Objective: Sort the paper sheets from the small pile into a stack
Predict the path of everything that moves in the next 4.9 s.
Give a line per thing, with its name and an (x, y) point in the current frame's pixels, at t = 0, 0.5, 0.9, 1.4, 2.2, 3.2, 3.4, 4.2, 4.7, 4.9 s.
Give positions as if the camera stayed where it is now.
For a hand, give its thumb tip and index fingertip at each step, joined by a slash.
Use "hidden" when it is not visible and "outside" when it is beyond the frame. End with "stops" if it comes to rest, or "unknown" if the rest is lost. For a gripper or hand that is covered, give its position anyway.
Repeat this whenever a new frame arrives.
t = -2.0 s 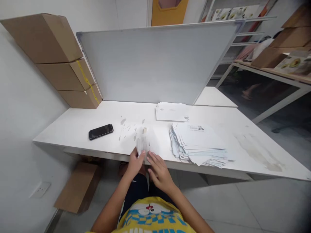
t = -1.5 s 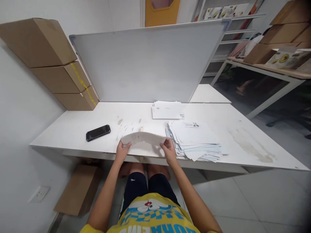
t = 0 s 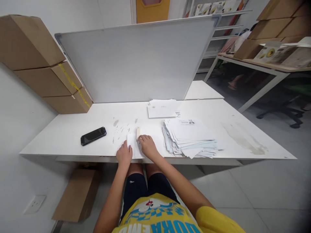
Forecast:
white printed form sheets: (137, 148) (143, 153) (150, 159) (193, 128) (187, 137) stops
white sheets with round logo: (162, 111) (162, 111) (162, 111) (162, 111) (162, 111) (162, 107) (167, 107) (142, 153) (138, 152) (139, 145)
left hand: (130, 146)/(126, 141) (129, 150)/(124, 143) (135, 153)/(132, 144) (165, 141)/(165, 130) (161, 143)/(167, 138) (161, 142)/(167, 141) (160, 140)/(165, 139) (136, 154)/(140, 150) (134, 158)/(134, 155) (130, 151)/(131, 147)
right hand: (142, 144)/(137, 140) (140, 155)/(137, 146) (157, 174)/(155, 161) (195, 142)/(190, 136) (160, 106)/(167, 104) (159, 111)/(164, 106) (165, 108)/(166, 103) (148, 171)/(139, 160) (155, 155)/(159, 139) (156, 148)/(160, 133)

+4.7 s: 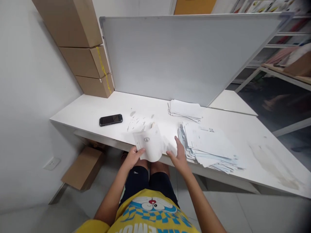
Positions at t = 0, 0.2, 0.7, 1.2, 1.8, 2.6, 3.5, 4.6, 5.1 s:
white sheets with round logo: (152, 142) (153, 137) (156, 137) (157, 153) (156, 148) (158, 144) (205, 133) stops
left hand: (146, 147)/(146, 145) (143, 139)/(143, 137) (143, 138)/(143, 138) (139, 140)/(136, 134) (140, 133)/(140, 130) (148, 135)/(152, 131) (145, 129)/(141, 121) (146, 131)/(143, 125) (146, 132)/(143, 125)
right hand: (167, 151)/(173, 137) (169, 144)/(177, 131) (166, 135)/(173, 127) (170, 147)/(171, 141) (171, 146)/(169, 142) (171, 146)/(169, 142) (218, 139)/(212, 135) (176, 111)/(179, 108) (176, 111)/(178, 107)

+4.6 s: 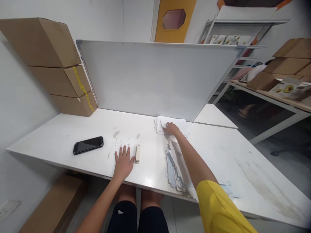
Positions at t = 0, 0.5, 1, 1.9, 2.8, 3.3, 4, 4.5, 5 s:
plain white paper sheets: hidden hidden hidden (144, 165) (128, 178) (126, 195) (144, 174) (138, 183) (146, 171)
white sheet with faint print: (173, 126) (171, 127) (171, 128) (160, 164) (155, 164) (132, 142) (134, 140) stops
left hand: (133, 157)/(129, 148) (133, 157)/(129, 149) (133, 158)/(129, 149) (142, 168)/(143, 162) (116, 184)/(117, 178) (108, 204)/(110, 198) (124, 172)/(124, 169) (120, 182)/(116, 171) (124, 175)/(124, 166)
right hand: (165, 129)/(167, 125) (165, 129)/(166, 124) (165, 129)/(166, 124) (178, 166)/(173, 156) (169, 169)/(167, 163) (148, 145)/(149, 139) (167, 182)/(166, 178) (161, 187)/(160, 176) (165, 176)/(167, 165)

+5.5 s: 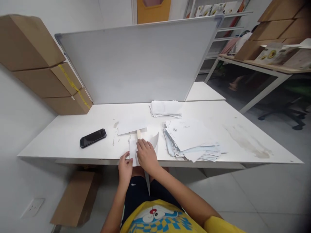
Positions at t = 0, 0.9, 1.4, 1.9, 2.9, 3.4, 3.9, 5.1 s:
plain white paper sheets: (143, 149) (143, 151) (167, 154) (194, 138) (191, 139) stops
white sheet with faint print: (132, 126) (132, 126) (132, 126) (132, 123) (133, 125) (129, 125) (132, 176) (142, 147)
left hand: (130, 159)/(129, 152) (129, 159)/(126, 155) (131, 147)/(131, 143) (125, 130)/(127, 127) (126, 131)/(128, 128) (128, 133)/(129, 131) (118, 176)/(125, 172) (130, 143)/(123, 135)
right hand: (139, 152)/(136, 143) (135, 160)/(135, 154) (187, 151)/(184, 146) (205, 143)/(216, 140) unknown

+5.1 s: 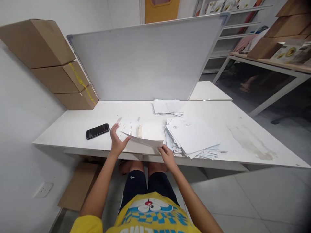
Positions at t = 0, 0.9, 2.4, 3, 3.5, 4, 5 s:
white sheet with faint print: (142, 140) (144, 146) (150, 152) (190, 136) (180, 133) (180, 136) (202, 141)
left hand: (131, 137)/(125, 129) (130, 151)/(126, 145) (140, 158)/(138, 155) (193, 156)/(193, 145) (198, 155)/(197, 144) (193, 156)/(198, 145) (163, 138)/(161, 130)
right hand: (160, 148)/(157, 148) (157, 146)/(156, 137) (166, 167)/(158, 158) (209, 154)/(203, 145) (175, 114)/(174, 116) (171, 116)/(170, 119) (182, 95)/(182, 99)

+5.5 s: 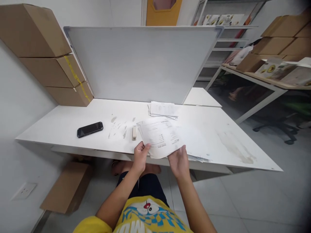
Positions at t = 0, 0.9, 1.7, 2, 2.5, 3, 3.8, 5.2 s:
bunch of printed sheets: (161, 138) (150, 144) (147, 146) (148, 147) (133, 125) (118, 120) stops
white printed document sheets: hidden (128, 148) (119, 151) (118, 152) (117, 156) (107, 167) (132, 138) (136, 148)
left hand: (150, 143)/(150, 141) (124, 149)/(129, 147) (114, 151)/(116, 148) (112, 153)/(114, 150) (110, 159)/(110, 156) (92, 180)/(95, 173) (123, 143)/(122, 138) (121, 148)/(121, 143)
right hand: (178, 144)/(172, 139) (163, 150)/(163, 145) (159, 149)/(163, 152) (161, 149)/(164, 150) (143, 121)/(144, 117) (126, 119)/(130, 113) (150, 141)/(155, 129) (150, 148)/(150, 139)

